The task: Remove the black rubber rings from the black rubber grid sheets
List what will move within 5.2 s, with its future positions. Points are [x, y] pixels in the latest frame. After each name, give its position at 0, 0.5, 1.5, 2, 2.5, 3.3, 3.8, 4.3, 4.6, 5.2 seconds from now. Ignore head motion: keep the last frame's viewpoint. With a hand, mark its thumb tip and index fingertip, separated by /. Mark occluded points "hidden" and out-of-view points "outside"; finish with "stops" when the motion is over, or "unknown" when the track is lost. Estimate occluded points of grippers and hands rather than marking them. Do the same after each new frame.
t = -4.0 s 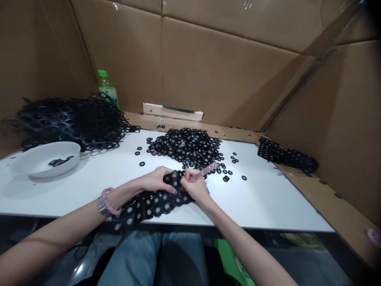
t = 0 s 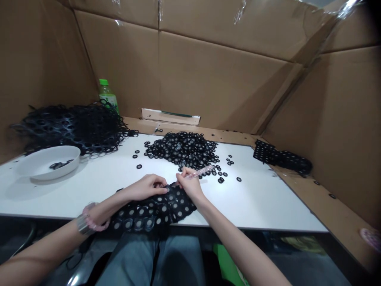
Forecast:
black rubber grid sheet: [154, 211] [152, 213] [153, 209] [155, 211] [152, 212] [149, 213] [150, 212] [147, 207] [147, 205] [146, 200]
pink pen-shaped craft knife: [199, 172] [197, 172] [205, 176] [209, 176] [201, 175] [195, 182] [201, 178] [201, 181] [201, 181] [198, 186]
left hand: [169, 190]/[165, 192] [168, 189]/[166, 191] [178, 192]/[169, 186] [173, 198]/[170, 187] [171, 196]/[169, 186] [167, 196]/[164, 185] [167, 201]/[166, 180] [163, 216]/[170, 208] [160, 204]/[168, 206] [159, 201]/[166, 200]
right hand: [177, 174]/[185, 179] [174, 179]/[182, 183] [193, 167]/[200, 176] [192, 167]/[200, 174] [177, 180]/[186, 186] [176, 186]/[184, 191] [181, 178]/[188, 182] [180, 188]/[189, 193] [180, 192]/[187, 194] [179, 192]/[186, 195]

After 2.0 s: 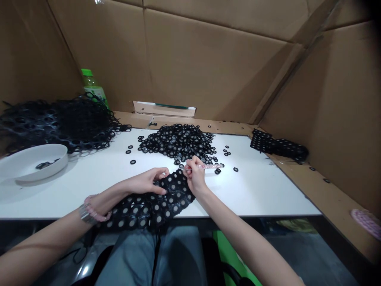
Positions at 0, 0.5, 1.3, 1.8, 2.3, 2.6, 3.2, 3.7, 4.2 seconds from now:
black rubber grid sheet: [149, 207] [146, 208] [143, 209] [144, 207] [141, 203] [140, 201] [139, 196] stops
pink pen-shaped craft knife: [204, 168] [196, 168] [189, 175] [195, 170] [196, 174] [196, 173] [193, 178] [199, 173] [196, 177]
left hand: [168, 192]/[164, 181] [165, 191]/[164, 180] [161, 191]/[158, 179] [161, 195]/[159, 175] [158, 211]/[165, 202] [153, 200]/[163, 200] [153, 196]/[161, 195] [161, 193]/[164, 199] [160, 192]/[161, 199]
right hand: [186, 160]/[195, 167] [171, 174]/[180, 179] [170, 180]/[178, 185] [175, 172]/[183, 176] [175, 182]/[184, 186] [175, 185]/[182, 188] [174, 185]/[181, 188] [178, 176]/[186, 180] [176, 184]/[182, 187]

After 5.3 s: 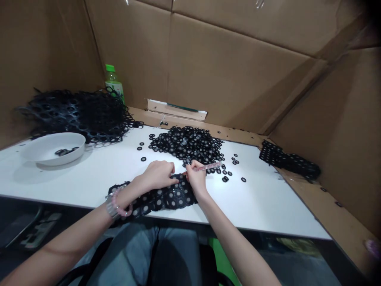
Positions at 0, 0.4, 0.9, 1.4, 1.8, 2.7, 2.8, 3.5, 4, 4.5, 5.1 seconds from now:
black rubber grid sheet: [154, 199] [153, 196] [154, 197] [154, 198] [154, 199] [152, 198] [153, 198] [153, 198] [149, 195] [148, 188] [147, 186]
pink pen-shaped craft knife: [205, 168] [203, 166] [199, 167] [205, 172] [204, 172] [208, 172] [206, 172] [203, 174] [210, 173] stops
left hand: [178, 178]/[172, 174] [177, 175]/[171, 180] [178, 174]/[172, 179] [177, 182]/[166, 181] [178, 181]/[167, 182] [181, 182]/[176, 180] [179, 185]/[174, 180] [181, 182]/[183, 175] [183, 188]/[180, 174] [177, 186]/[180, 186] [179, 182]/[178, 186]
right hand: [187, 165]/[193, 170] [185, 169]/[190, 173] [183, 170]/[188, 174] [185, 176]/[191, 181] [184, 175]/[189, 182] [189, 173]/[194, 177] [188, 174]/[194, 179] [187, 176]/[192, 181] [190, 175]/[196, 179] stops

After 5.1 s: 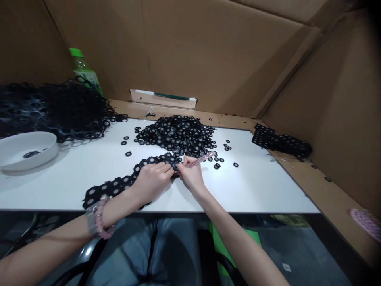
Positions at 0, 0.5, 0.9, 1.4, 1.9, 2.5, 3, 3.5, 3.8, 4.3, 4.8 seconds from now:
black rubber grid sheet: [131, 182] [130, 184] [129, 184] [133, 185] [138, 192] stops
left hand: [167, 175]/[166, 179] [166, 175]/[165, 180] [167, 173]/[164, 178] [166, 198]/[167, 191] [169, 167]/[166, 168] [167, 166]/[164, 170] [170, 162]/[166, 167] [168, 172]/[166, 164] [168, 171]/[166, 164] [167, 172]/[166, 164] [168, 169]/[165, 160]
right hand: [179, 167]/[186, 170] [179, 168]/[185, 171] [177, 170]/[183, 173] [184, 158]/[192, 162] [178, 158]/[183, 161] [175, 159]/[181, 163] [177, 157]/[182, 161] [177, 162]/[182, 166] stops

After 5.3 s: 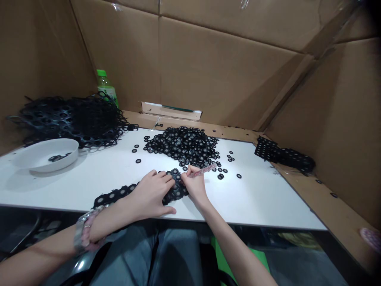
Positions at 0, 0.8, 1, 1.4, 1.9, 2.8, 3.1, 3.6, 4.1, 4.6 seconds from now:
black rubber grid sheet: [138, 193] [137, 186] [137, 185] [137, 184] [137, 184] [136, 184] [136, 184] [134, 185] [136, 184] [141, 195]
pink pen-shaped craft knife: [202, 172] [204, 171] [203, 172] [203, 170] [198, 171] [204, 171] [203, 171] [200, 172] [197, 173] [210, 174]
left hand: [175, 206]/[171, 190] [172, 180]/[171, 186] [172, 179]/[170, 185] [173, 179]/[171, 185] [171, 177]/[173, 181] [174, 183]/[170, 189] [174, 183]/[171, 188] [171, 186]/[171, 190] [173, 183]/[170, 189] [178, 166]/[178, 167]
right hand: [184, 175]/[189, 179] [186, 174]/[190, 178] [186, 174]/[191, 178] [185, 174]/[190, 178] [183, 175]/[188, 178] [184, 176]/[190, 180] [184, 176]/[190, 179] [182, 177]/[188, 181] [181, 180]/[186, 183] [191, 170]/[198, 175]

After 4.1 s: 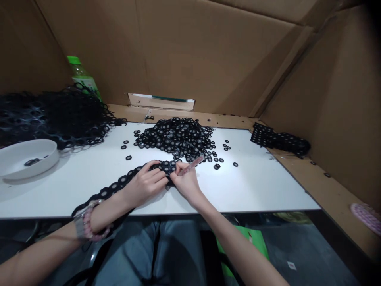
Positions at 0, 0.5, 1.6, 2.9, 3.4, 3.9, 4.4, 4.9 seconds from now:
black rubber grid sheet: [124, 184] [133, 194] [223, 260] [197, 203] [195, 201] [196, 202] [194, 201] [195, 196]
pink pen-shaped craft knife: [191, 166] [205, 166] outside [191, 163] [203, 163] [200, 162] [203, 162] [218, 163]
left hand: [166, 179]/[164, 185] [171, 160]/[171, 161] [212, 165]/[207, 162] [170, 180]/[168, 178] [175, 176]/[171, 182] [175, 175]/[171, 181] [175, 174]/[170, 180] [187, 167]/[182, 172]
right hand: [175, 174]/[180, 177] [185, 163]/[192, 168] outside [174, 170]/[179, 174] [185, 161]/[194, 166] [183, 165]/[189, 169] [186, 162]/[194, 166] [208, 148]/[204, 157]

